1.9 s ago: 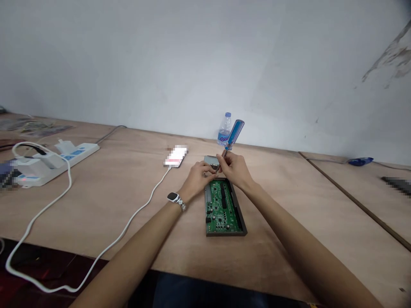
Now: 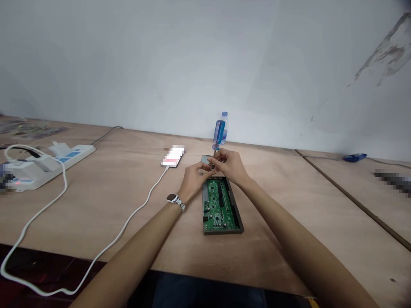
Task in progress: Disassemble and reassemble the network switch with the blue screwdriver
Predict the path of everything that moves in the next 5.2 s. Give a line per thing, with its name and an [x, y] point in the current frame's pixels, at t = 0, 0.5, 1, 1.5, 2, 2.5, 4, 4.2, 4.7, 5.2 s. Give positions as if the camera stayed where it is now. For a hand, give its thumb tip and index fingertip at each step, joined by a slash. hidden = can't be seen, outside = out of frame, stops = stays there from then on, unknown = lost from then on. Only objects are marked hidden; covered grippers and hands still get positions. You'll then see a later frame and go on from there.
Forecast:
blue-handled screwdriver: [217, 146] [217, 147] [218, 147] [217, 147] [217, 147] [220, 148] [254, 166] [254, 167] [251, 165] [253, 163]
left hand: [216, 171]/[212, 170] [216, 172]/[213, 168] [214, 170]/[213, 172] [214, 171]/[216, 170] [214, 170]/[216, 174] [210, 178]/[214, 177] [214, 183]/[212, 182] [213, 182]/[211, 183] [211, 183]/[210, 186] [216, 184]/[216, 180]
right hand: [208, 159]/[215, 163] [210, 160]/[211, 161] [209, 159]/[212, 160] [210, 160]/[215, 163] [209, 160]/[211, 164] [211, 160]/[213, 168] [243, 164]/[237, 170] [244, 165]/[235, 171] [238, 167]/[233, 172] [238, 165]/[233, 171]

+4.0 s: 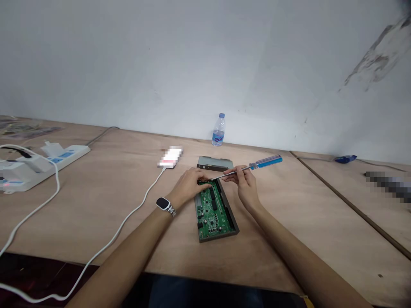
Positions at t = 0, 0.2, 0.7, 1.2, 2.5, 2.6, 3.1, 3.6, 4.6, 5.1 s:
blue-handled screwdriver: [250, 167] [250, 167] [247, 166] [249, 163] [221, 147] stops
left hand: [211, 184]/[209, 182] [210, 183]/[208, 184] [209, 184]/[207, 186] [213, 184]/[213, 181] [217, 171]/[217, 173] stops
right hand: [240, 165]/[233, 171] [240, 166]/[232, 172] [235, 168]/[230, 172] [234, 166]/[230, 172] [212, 156]/[215, 163] [212, 156]/[215, 163] [213, 160]/[212, 161] [213, 159]/[220, 163] [215, 161]/[214, 163] [214, 160]/[213, 159]

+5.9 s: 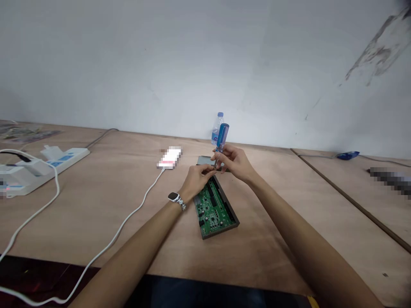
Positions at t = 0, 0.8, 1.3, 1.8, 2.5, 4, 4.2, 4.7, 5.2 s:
blue-handled screwdriver: [219, 149] [219, 151] [220, 152] [248, 145] [260, 169] [240, 161] [246, 167] [249, 170] [251, 169]
left hand: [217, 170]/[218, 172] [205, 177]/[204, 183] [205, 176]/[206, 180] [201, 180]/[201, 185] [222, 191]/[221, 187] [215, 186]/[218, 185] [210, 178]/[210, 175] [210, 179]/[211, 179] [209, 178]/[211, 179]
right hand: [214, 154]/[214, 153] [213, 151]/[225, 155] [213, 154]/[220, 157] [236, 149]/[231, 154] [255, 163]/[251, 169] [232, 157]/[228, 163] [239, 163]/[235, 168] [242, 165]/[238, 170] [244, 164]/[240, 170]

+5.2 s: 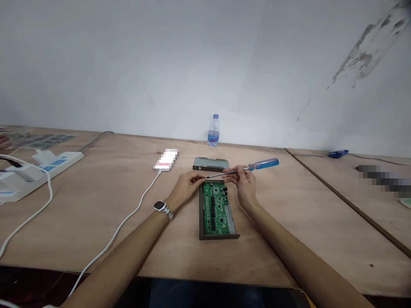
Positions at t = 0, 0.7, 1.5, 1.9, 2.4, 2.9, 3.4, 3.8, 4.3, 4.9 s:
blue-handled screwdriver: [245, 169] [244, 168] [243, 165] [239, 158] [216, 147] [213, 150] stops
left hand: [205, 179]/[207, 179] [205, 182]/[206, 177] [203, 183]/[207, 177] [205, 182]/[209, 177] [213, 173]/[210, 174] [210, 174]/[210, 177] [210, 175]/[209, 177] [209, 175]/[211, 176] [212, 171]/[210, 173] [212, 172]/[209, 173]
right hand: [238, 164]/[235, 170] [236, 165]/[231, 170] [232, 165]/[229, 170] [226, 158]/[223, 167] [206, 152]/[210, 163] [204, 156]/[209, 167] [203, 157]/[208, 167] [207, 162]/[204, 163] [205, 161]/[213, 164] [204, 162]/[212, 165]

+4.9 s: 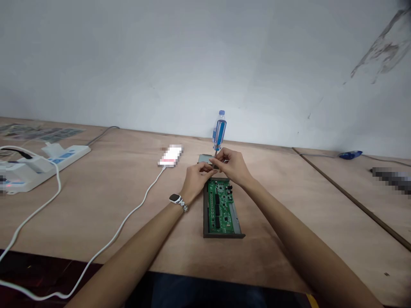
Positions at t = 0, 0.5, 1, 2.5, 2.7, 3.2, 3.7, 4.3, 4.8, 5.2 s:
blue-handled screwdriver: [217, 147] [218, 147] [218, 147] [220, 150] [222, 150] [220, 151] [219, 152] [218, 152] [234, 155] [233, 158]
left hand: [218, 170]/[214, 171] [218, 170]/[216, 167] [215, 169]/[218, 171] [216, 170]/[220, 172] [217, 170]/[221, 172] [228, 203]/[216, 208] [222, 201]/[214, 206] [224, 201]/[216, 206] stops
right hand: [210, 159]/[218, 163] [211, 159]/[214, 161] [211, 159]/[210, 158] [216, 154]/[215, 154] [217, 153]/[215, 152] [213, 152]/[218, 151] [211, 149]/[220, 153] [210, 159]/[213, 167] [221, 156]/[219, 161] [221, 159]/[220, 164]

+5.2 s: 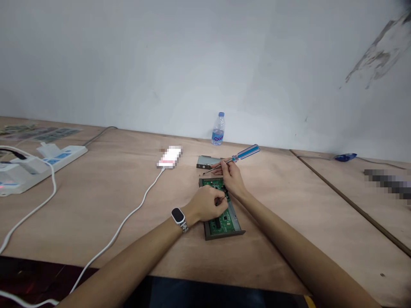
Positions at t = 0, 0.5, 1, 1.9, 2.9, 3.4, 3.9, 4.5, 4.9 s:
blue-handled screwdriver: [233, 159] [249, 167] [249, 171] [250, 167] [260, 161] [221, 148] [219, 151] [219, 151] [216, 149]
open network switch chassis with green circuit board: [218, 209] [211, 208] stops
left hand: [225, 202]/[218, 209] [216, 183]/[212, 188] [212, 181]/[211, 183] [209, 184]/[212, 178] [216, 177]/[217, 181] [214, 172]/[214, 173] [213, 173]/[214, 174] [213, 174]/[214, 176] [216, 172]/[211, 172]
right hand: [221, 160]/[219, 165] [238, 164]/[236, 169] [239, 166]/[237, 172] [237, 168]/[235, 172] [247, 161]/[243, 167] [211, 154]/[213, 163] [210, 157]/[213, 167] [211, 162]/[209, 165] [206, 160]/[215, 166]

